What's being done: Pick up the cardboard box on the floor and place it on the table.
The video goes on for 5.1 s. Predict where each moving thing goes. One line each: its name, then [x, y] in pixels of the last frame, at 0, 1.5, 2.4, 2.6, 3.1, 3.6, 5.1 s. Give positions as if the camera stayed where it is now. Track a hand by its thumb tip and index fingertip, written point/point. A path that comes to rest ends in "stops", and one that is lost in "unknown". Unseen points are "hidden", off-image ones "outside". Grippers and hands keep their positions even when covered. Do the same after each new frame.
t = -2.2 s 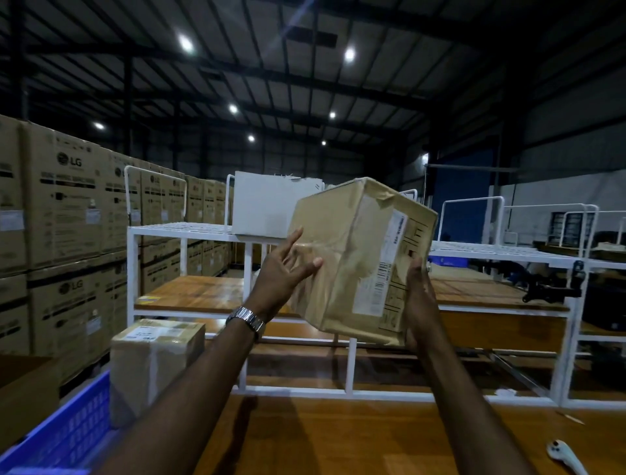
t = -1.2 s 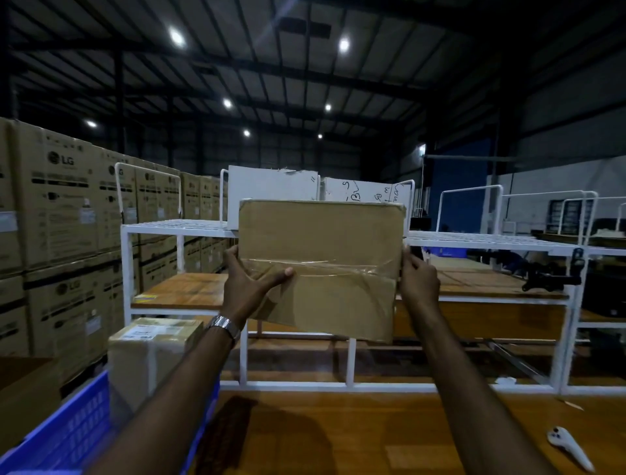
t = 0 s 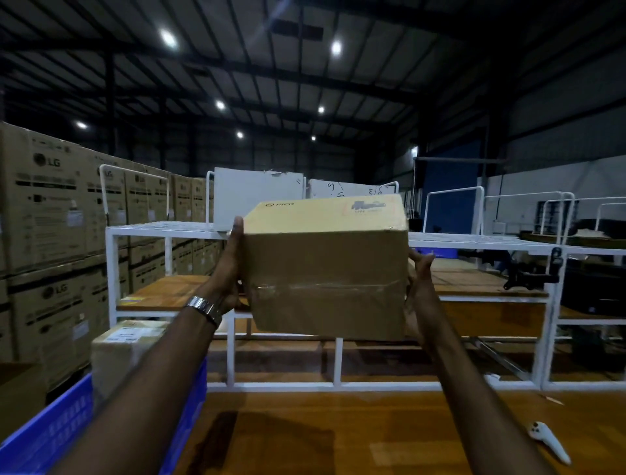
taped cardboard box with long white label: [326, 267] [381, 361] [426, 406] [423, 402] [420, 398] [413, 407] [413, 407]
left hand: [240, 228]/[263, 249] [341, 339]/[337, 325] [406, 401]/[392, 384] [405, 395]/[391, 381] [401, 385]/[386, 377] [359, 408]/[333, 401] outside
right hand: [423, 254]/[399, 241] [438, 359]/[424, 348] [450, 400]/[457, 396] [447, 399]/[453, 394] [442, 391]/[446, 386] [387, 402]/[391, 386] outside

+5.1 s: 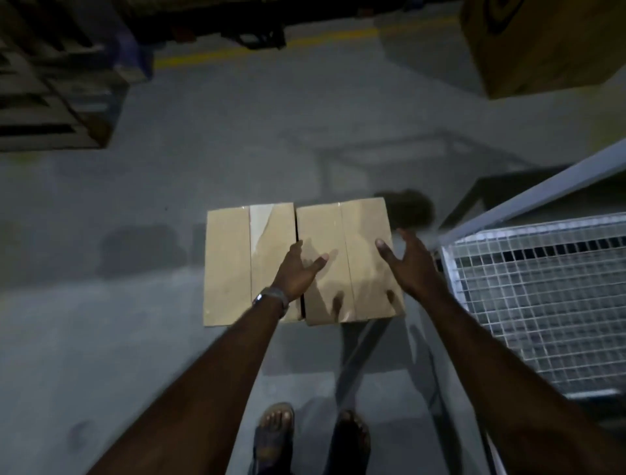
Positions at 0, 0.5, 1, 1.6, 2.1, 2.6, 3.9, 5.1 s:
PICO cardboard box with barcode labels: [349, 261] [356, 262] [440, 124] hidden hidden hidden hidden hidden
left hand: [328, 256]/[302, 243] [343, 237]/[310, 242] [421, 106]/[327, 70] unknown
right hand: [377, 239]/[396, 230] [379, 264]/[400, 266] [468, 145]/[521, 156] unknown

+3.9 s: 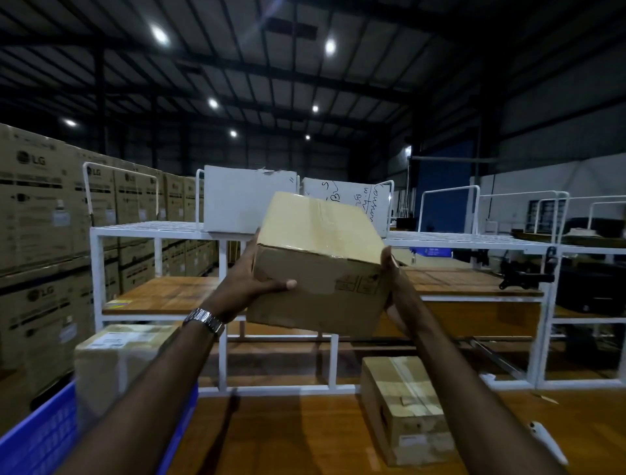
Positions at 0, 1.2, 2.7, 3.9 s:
left hand: [293, 289]/[275, 241] [295, 286]/[269, 247] [290, 272]/[275, 247] [281, 275]/[276, 250]
right hand: [377, 251]/[365, 247] [364, 249]/[383, 234] [344, 266]/[369, 246] [385, 260]/[367, 256]

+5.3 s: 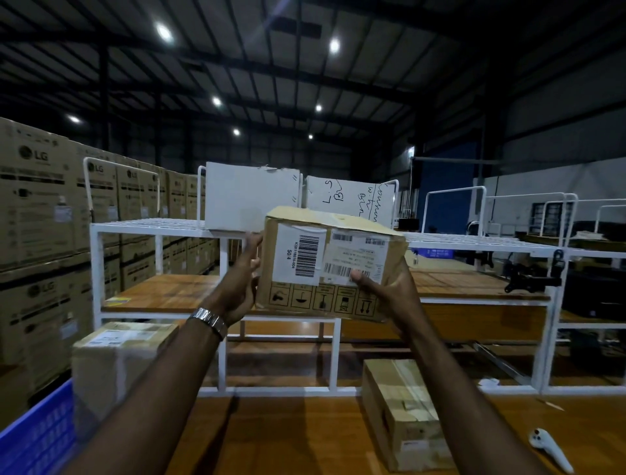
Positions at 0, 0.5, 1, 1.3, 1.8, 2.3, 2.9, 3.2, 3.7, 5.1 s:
PICO cardboard box with barcode labels: [331, 264] [316, 261] [312, 255] [323, 260] [322, 266] [346, 255] [325, 265] [331, 271] [332, 264] [323, 279]
left hand: [249, 231]/[273, 236] [272, 267]/[277, 263] [304, 302]/[286, 264] [314, 275]/[283, 250] [313, 266]/[294, 250] [306, 270]/[269, 235] [293, 283]/[259, 255] [287, 268]/[274, 262] [278, 282]/[272, 259] [314, 291]/[281, 254]
right hand: [352, 279]/[376, 251] [383, 266]/[375, 268] [350, 261]/[342, 272] [337, 259]/[349, 253] [336, 262]/[347, 255] [373, 259]/[377, 255] [392, 256]/[406, 251] [378, 259]/[377, 254] [382, 269]/[390, 262] [333, 276]/[346, 262]

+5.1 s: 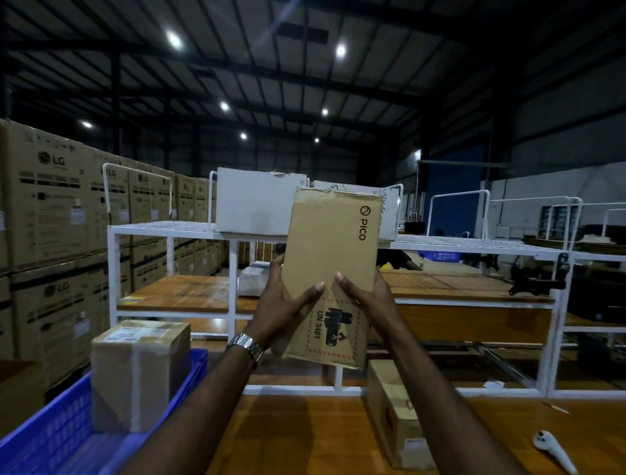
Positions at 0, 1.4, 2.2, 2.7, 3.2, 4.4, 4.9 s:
PICO cardboard box with barcode labels: [330, 277] [394, 367] [425, 367] stops
left hand: [321, 289]/[290, 255] [351, 340]/[366, 346] [397, 348]/[407, 354] [397, 337]/[397, 342] [302, 375]/[280, 376] unknown
right hand: [338, 275]/[351, 262] [432, 349]/[436, 347] [449, 346]/[453, 344] [443, 345]/[454, 338] [354, 346]/[349, 344] unknown

